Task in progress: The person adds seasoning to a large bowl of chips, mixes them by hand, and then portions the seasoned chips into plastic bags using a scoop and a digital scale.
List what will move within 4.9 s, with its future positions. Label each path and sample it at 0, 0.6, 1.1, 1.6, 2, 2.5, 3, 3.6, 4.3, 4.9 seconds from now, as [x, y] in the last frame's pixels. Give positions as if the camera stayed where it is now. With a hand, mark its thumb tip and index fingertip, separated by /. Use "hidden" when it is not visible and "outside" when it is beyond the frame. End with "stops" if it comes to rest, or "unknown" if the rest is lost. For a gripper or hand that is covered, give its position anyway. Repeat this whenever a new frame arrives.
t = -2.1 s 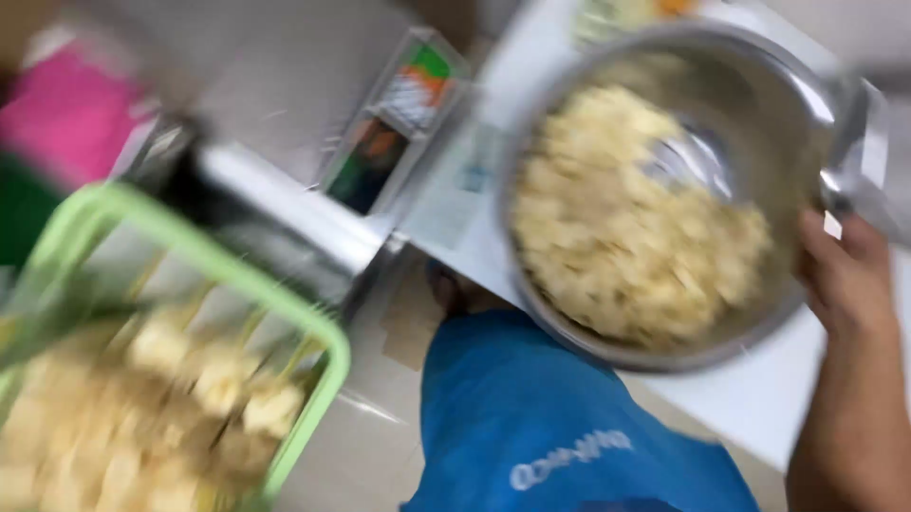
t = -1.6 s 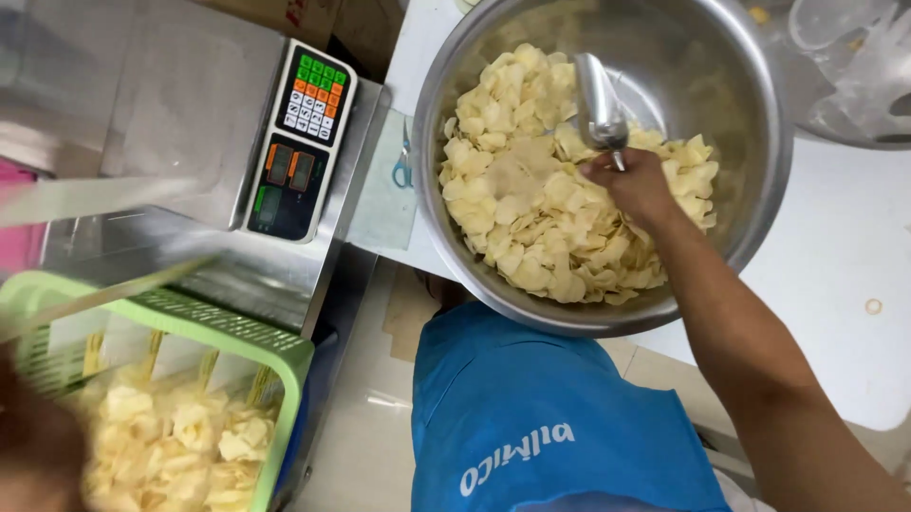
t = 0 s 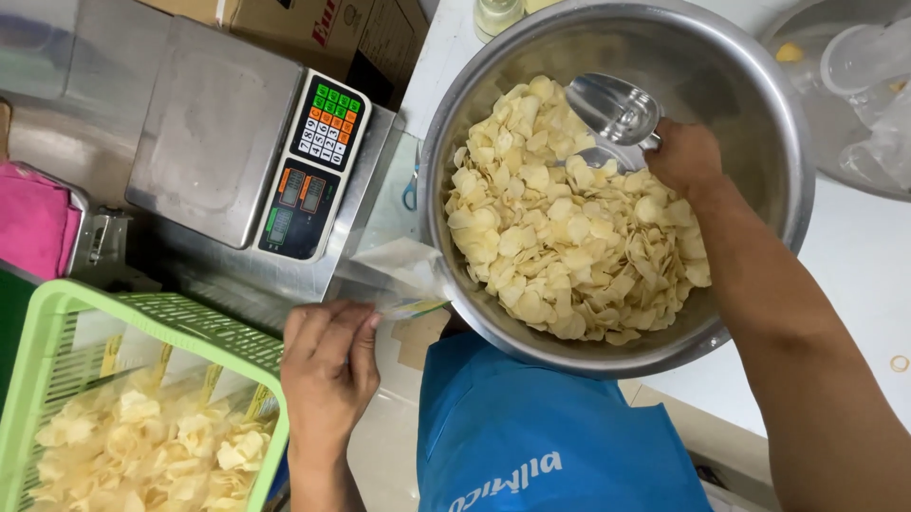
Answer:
metal scoop: [613, 110] [601, 68] [580, 52] [583, 118] [532, 159] [573, 152] [711, 154] [644, 252] [612, 219] [681, 168]
clear plastic bag with yellow label: [396, 282] [450, 282] [466, 276] [487, 272] [492, 289] [480, 286] [471, 296] [456, 306] [504, 270] [475, 281]
translucent plastic funnel cup: [612, 151] [585, 120] [569, 109] [539, 226] [528, 243] [493, 261] [431, 255] [432, 263] [533, 231] [492, 239]
left hand: [370, 314]/[372, 311] [432, 325]/[443, 319] [456, 317]/[461, 308] [468, 294]/[479, 295] [494, 305]/[500, 305] [513, 316]/[478, 237] [481, 305]/[429, 225] [474, 312]/[409, 239] [528, 292]/[479, 210] [513, 310]/[432, 223]
right hand: [654, 150]/[657, 135] [634, 103]/[636, 92] [609, 89]/[632, 105] [579, 205]/[594, 231] [557, 225]/[575, 245] [601, 223]/[599, 212] [766, 167]/[759, 158] [677, 261]/[669, 264] [704, 218]/[672, 212] [773, 188]/[764, 168]

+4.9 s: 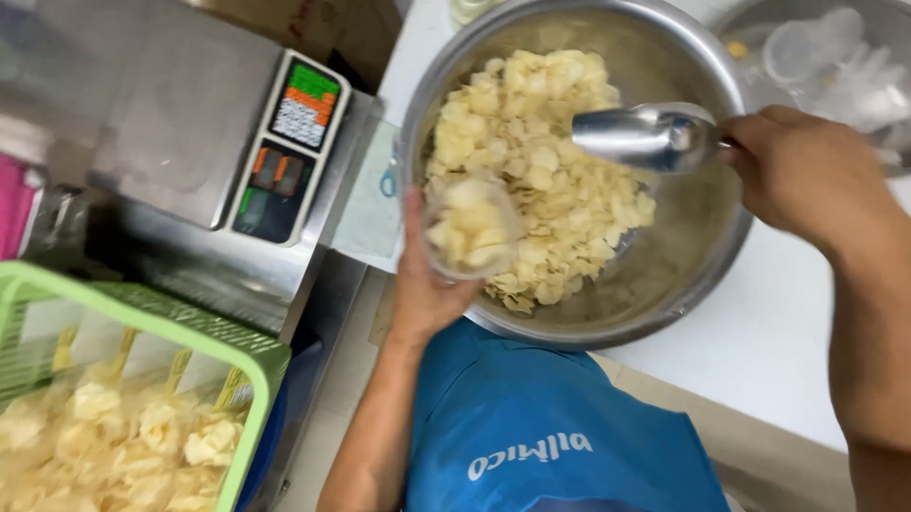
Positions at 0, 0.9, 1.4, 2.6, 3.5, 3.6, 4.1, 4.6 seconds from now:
metal scoop: [648, 138] [573, 256] [605, 194] [478, 116] [599, 130] [639, 145] [591, 234] [605, 195]
clear plastic bag with yellow label: [458, 245] [424, 263] [469, 240] [457, 245] [395, 261] [394, 262] [394, 263] [410, 244]
translucent plastic funnel cup: [471, 225] [429, 239] [482, 221] [480, 225] [408, 220] [405, 222] [395, 219] [437, 213]
left hand: [496, 273]/[415, 187] [454, 272]/[361, 206] [486, 251]/[428, 184] [476, 264]/[411, 171] [430, 271]/[363, 215] [427, 269]/[376, 223] [429, 267]/[376, 226] [431, 260]/[384, 207]
right hand: [731, 150]/[722, 135] [596, 261]/[586, 261] [689, 196]/[678, 193] [511, 195]/[521, 195] [642, 161]/[644, 164] [682, 172]/[684, 169] [616, 231]/[607, 227] [658, 225]/[649, 226]

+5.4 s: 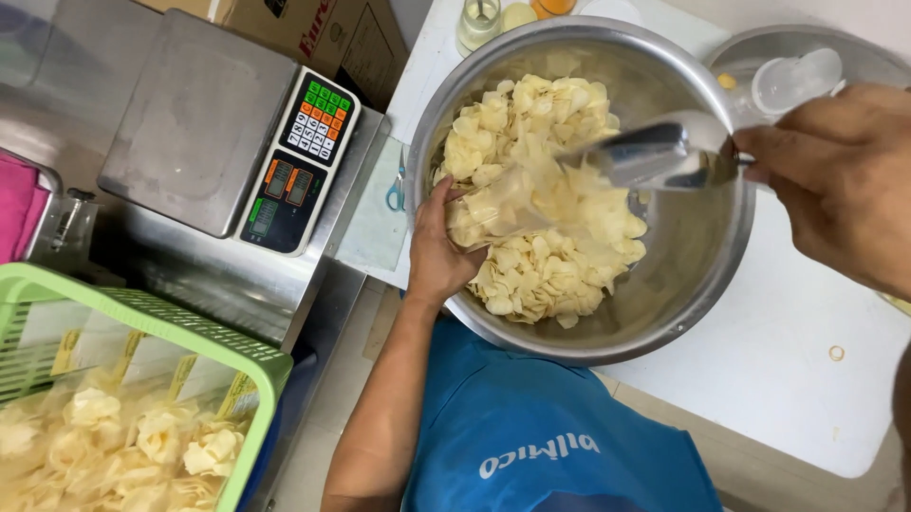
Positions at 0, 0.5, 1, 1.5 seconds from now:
metal scoop: [655, 154] [606, 105] [613, 68] [455, 120]
clear plastic bag with yellow label: [481, 218] [506, 231] [492, 232] [431, 251]
translucent plastic funnel cup: [544, 192] [575, 213] [563, 197] [470, 233]
left hand: [487, 247]/[450, 176] [505, 258]/[475, 182] [503, 269]/[466, 188] [447, 277]/[402, 213]
right hand: [742, 156]/[734, 133] [626, 185]/[642, 196] [604, 165]/[607, 169] [504, 207]/[520, 221]

